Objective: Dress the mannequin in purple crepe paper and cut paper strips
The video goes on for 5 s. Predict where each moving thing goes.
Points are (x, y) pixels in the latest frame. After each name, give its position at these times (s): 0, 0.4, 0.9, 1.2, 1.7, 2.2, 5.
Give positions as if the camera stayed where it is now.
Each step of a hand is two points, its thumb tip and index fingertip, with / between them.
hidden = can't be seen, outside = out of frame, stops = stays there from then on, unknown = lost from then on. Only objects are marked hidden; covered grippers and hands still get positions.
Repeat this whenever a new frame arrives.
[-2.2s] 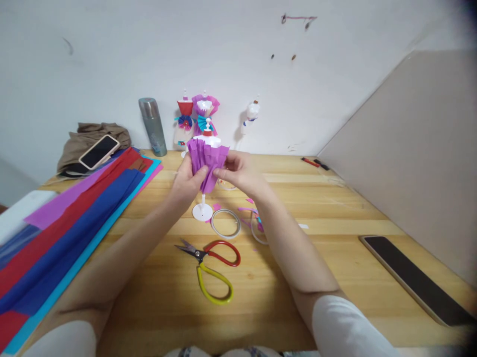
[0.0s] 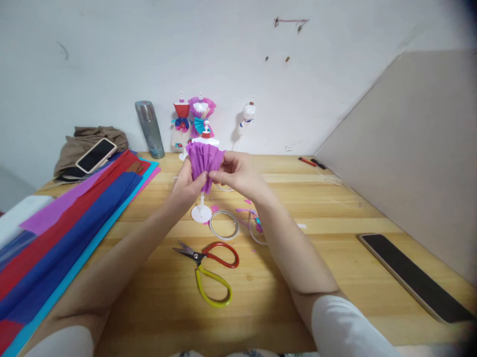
right hand: (204, 176)/(211, 172) (205, 176)/(206, 169) (214, 161)/(224, 162) (215, 161)/(228, 161) (209, 174)/(213, 167) (212, 171)/(216, 171) (211, 158)/(217, 159)

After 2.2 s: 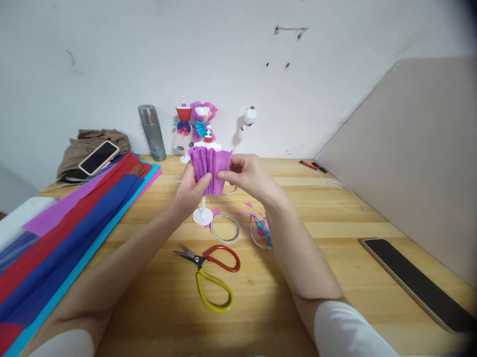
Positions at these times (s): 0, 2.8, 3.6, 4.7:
right hand: (214, 175)/(218, 174) (213, 161)/(218, 163) (212, 173)/(218, 169) (208, 175)/(216, 168)

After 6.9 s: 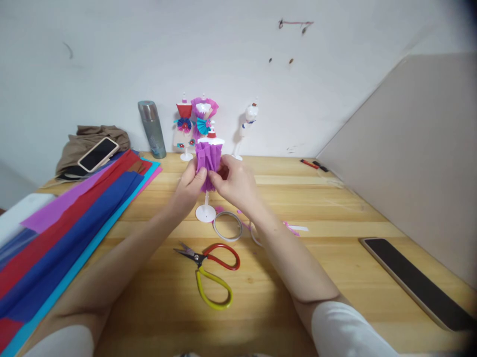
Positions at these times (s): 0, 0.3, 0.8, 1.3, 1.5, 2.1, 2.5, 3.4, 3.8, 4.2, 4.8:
pleated purple crepe paper piece: (209, 163) (208, 163) (200, 163) (198, 164) (198, 163) (195, 166) (195, 161) (198, 167) stops
left hand: (207, 167)/(212, 157) (211, 169)/(211, 158) (214, 171)/(205, 159) (207, 169)/(207, 156) (206, 167)/(203, 153) (204, 164)/(202, 159) unknown
right hand: (212, 172)/(216, 174) (211, 172)/(213, 175) (213, 176)/(213, 174) (210, 164)/(216, 160) (208, 165)/(213, 162) (205, 164)/(211, 162) (207, 164)/(209, 160) (208, 166)/(210, 159) (209, 174)/(208, 169) (210, 173)/(207, 171) (210, 170)/(207, 168)

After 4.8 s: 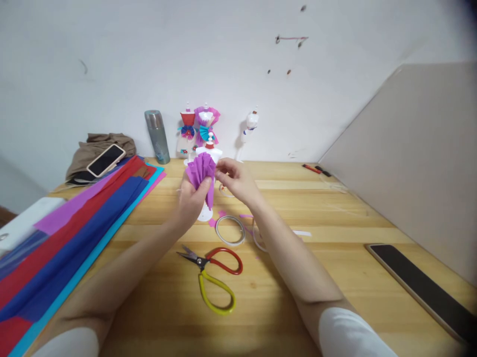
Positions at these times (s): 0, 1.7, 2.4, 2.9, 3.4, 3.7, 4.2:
pleated purple crepe paper piece: (202, 173) (205, 176) (212, 175) (209, 174) (213, 176) (213, 176) (216, 180)
right hand: (213, 174)/(210, 172) (219, 173)/(228, 179) (214, 183)/(225, 183) (214, 178)/(225, 181) (213, 180)/(226, 179) (217, 180)/(227, 177) (221, 181)/(227, 177)

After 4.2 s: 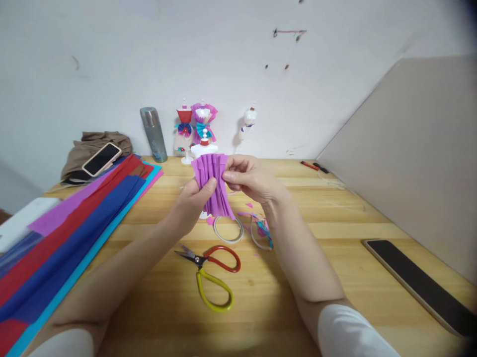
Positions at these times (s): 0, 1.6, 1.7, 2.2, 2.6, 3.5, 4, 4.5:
right hand: (217, 179)/(223, 175) (216, 168)/(226, 177) (216, 168)/(224, 177) (205, 173)/(217, 179) (208, 179)/(214, 180) (215, 172)/(223, 170) (212, 175)/(223, 174) (210, 178)/(218, 176)

